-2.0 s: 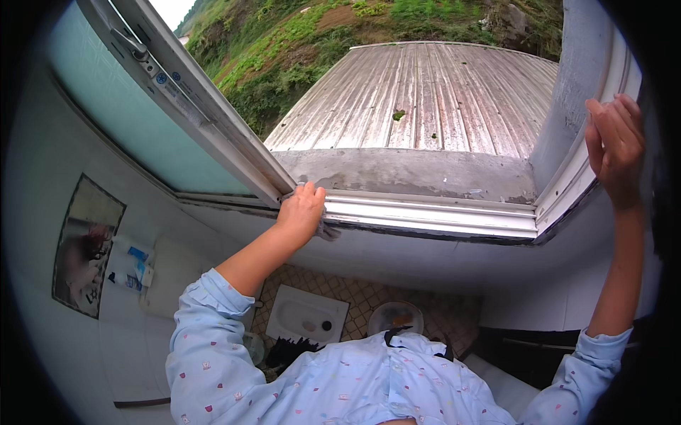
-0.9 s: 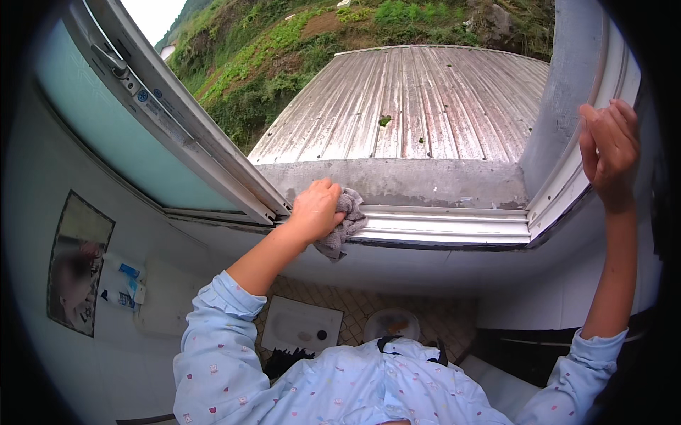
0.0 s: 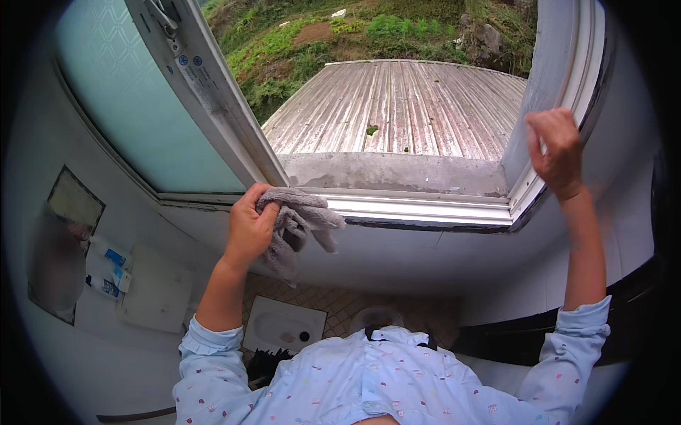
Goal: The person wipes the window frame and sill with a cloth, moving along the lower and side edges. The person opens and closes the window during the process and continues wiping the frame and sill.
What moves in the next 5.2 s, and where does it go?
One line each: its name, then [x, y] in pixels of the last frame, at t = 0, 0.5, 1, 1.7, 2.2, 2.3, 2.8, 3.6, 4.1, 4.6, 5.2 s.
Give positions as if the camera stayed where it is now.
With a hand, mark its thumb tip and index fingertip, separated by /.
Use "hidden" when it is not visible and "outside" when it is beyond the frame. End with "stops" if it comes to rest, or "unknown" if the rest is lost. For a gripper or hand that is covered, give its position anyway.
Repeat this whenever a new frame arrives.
grey cloth: [293, 223] [344, 290] [326, 241] [291, 247] [287, 243] [290, 241] [298, 241] [376, 234] [399, 222] [322, 225] [355, 223]
left hand: [278, 200]/[279, 197] [329, 273]/[330, 267] [289, 209]/[291, 203] [278, 205]/[279, 200] [283, 202]/[282, 199] [284, 203]/[284, 199] [282, 201]/[283, 199] [317, 212]/[317, 204] [382, 235]/[383, 225] [315, 241]/[313, 233] [327, 256]/[326, 245]
right hand: [536, 125]/[533, 119] [369, 305]/[360, 282] [364, 287]/[360, 259] [315, 300]/[313, 278] [325, 306]/[322, 284] [329, 303]/[326, 281] [339, 297]/[336, 273] [425, 244]/[409, 237] [410, 219]/[414, 200] [336, 223]/[331, 205] [387, 167]/[382, 165]

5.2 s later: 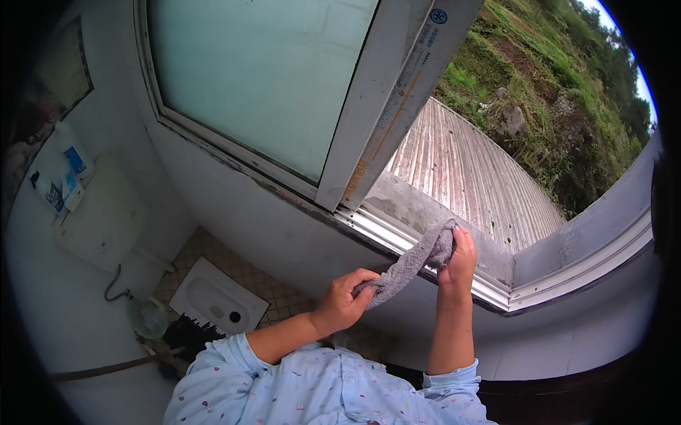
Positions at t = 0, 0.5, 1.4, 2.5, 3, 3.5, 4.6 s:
grey cloth: [410, 266] [355, 272] [333, 268] [371, 287] [378, 247] [342, 279] [326, 307]
left hand: [373, 288]/[377, 278] [351, 282]/[353, 274] [328, 272]/[328, 264] [363, 288]/[367, 283] [349, 277]/[350, 269] [336, 277]/[339, 271] [319, 306]/[326, 295]
right hand: [454, 226]/[451, 222] [360, 239]/[360, 224] [344, 229]/[339, 215] [387, 241]/[386, 227] [404, 216]/[407, 204] [362, 215]/[362, 198] [373, 244]/[378, 226]

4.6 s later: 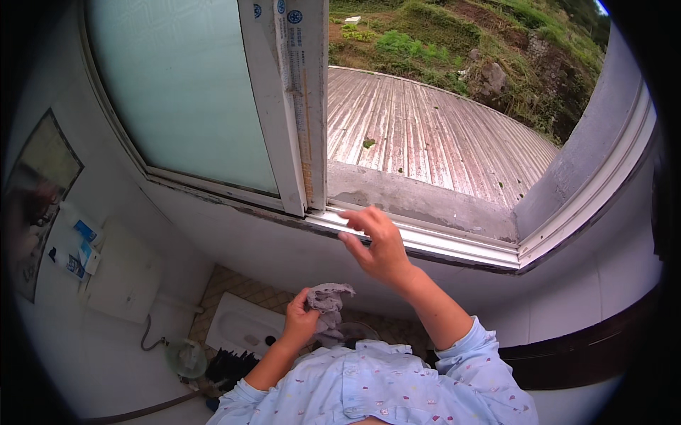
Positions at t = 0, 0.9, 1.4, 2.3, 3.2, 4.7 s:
grey cloth: [328, 306] [286, 324] [307, 316] [308, 318] [296, 324] [293, 310]
frosted sliding window sash with latch: [186, 80] [186, 80] [186, 80] [186, 80] [195, 91] [328, 91]
frosted sliding window sash with printed tape: [309, 101] [382, 94] [438, 109] [453, 111] [452, 94] [452, 94]
left hand: [321, 306]/[325, 294] [281, 325]/[279, 311] [304, 317]/[304, 306] [304, 319]/[304, 307] [291, 323]/[290, 311] [293, 309]/[295, 299]
right hand: [342, 235]/[342, 218] [422, 185]/[416, 176] [524, 227]/[539, 202] [527, 233]/[526, 232] [286, 176]/[280, 170] [465, 217]/[466, 212]

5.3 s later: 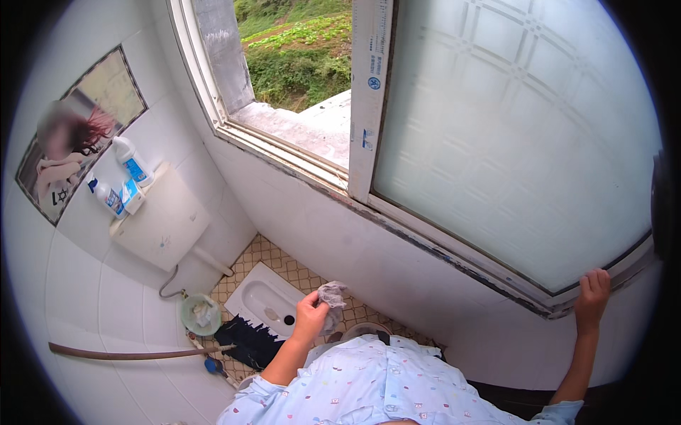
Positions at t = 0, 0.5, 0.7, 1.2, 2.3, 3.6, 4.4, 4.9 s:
grey cloth: [332, 296] [322, 297] [312, 297] [302, 295] [226, 370] [235, 219] [283, 153] [270, 171]
frosted sliding window sash with latch: [511, 127] [510, 132] [427, 128] stops
left hand: [330, 300]/[335, 291] [321, 297]/[325, 290] [308, 290]/[313, 284] [299, 288]/[303, 285] [197, 354]/[198, 347] [220, 225]/[225, 217] [273, 152]/[282, 148] [257, 167]/[268, 162]
right hand: [584, 282]/[585, 283] [589, 283]/[589, 287] [587, 285]/[586, 282] [481, 291]/[477, 275] [464, 277]/[463, 262] [472, 288]/[473, 285] [386, 295]/[403, 293] [255, 180]/[289, 171]

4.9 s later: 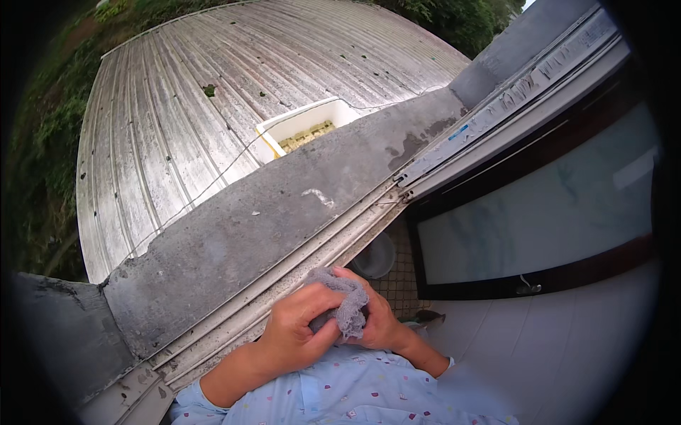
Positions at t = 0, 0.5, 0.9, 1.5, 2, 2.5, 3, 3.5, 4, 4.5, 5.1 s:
grey cloth: [343, 301] [416, 277] [396, 270] [392, 281] [394, 282] [421, 293] [426, 237] [397, 200] [397, 212] [369, 236] [388, 273]
left hand: [335, 322]/[347, 301] [326, 304]/[338, 285] [355, 222]/[381, 195] [367, 190]/[382, 185] [374, 218]/[377, 215] [406, 287]/[416, 277] [388, 274]/[398, 269] [347, 267]/[362, 264] [325, 252]/[340, 250] [329, 250]/[342, 247] [364, 294]/[379, 254]
right hand: [331, 326]/[336, 270] [452, 260]/[440, 240] [403, 261]/[389, 252] [396, 272]/[382, 269] [400, 271]/[389, 266] [434, 285]/[424, 277] [442, 226]/[433, 218] [390, 217]/[401, 200] [423, 188]/[425, 181] [365, 255]/[367, 235] [402, 266]/[390, 247]

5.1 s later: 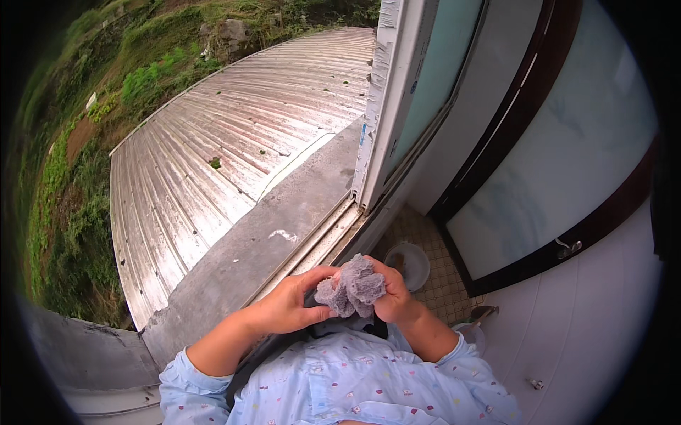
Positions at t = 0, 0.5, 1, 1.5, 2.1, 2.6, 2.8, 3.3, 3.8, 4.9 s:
grey cloth: [351, 287] [304, 256] [338, 266] [328, 274] [322, 274] [320, 279] [315, 290] [313, 270] [319, 271] [310, 288]
left hand: [334, 310]/[342, 271] [237, 218]/[238, 199] [348, 225]/[345, 208] [339, 227]/[346, 217] [344, 222]/[347, 216] [346, 229]/[345, 221] [330, 248]/[330, 239] [313, 221]/[325, 207] [334, 219]/[344, 208] [274, 271]/[285, 266]
right hand: [361, 278]/[343, 263] [406, 255]/[396, 229] [368, 262]/[357, 246] [356, 279]/[342, 265] [356, 265]/[344, 256] [349, 269]/[343, 265] [337, 285]/[328, 279] [349, 276]/[340, 269] [355, 262]/[346, 253] [363, 281]/[351, 275]

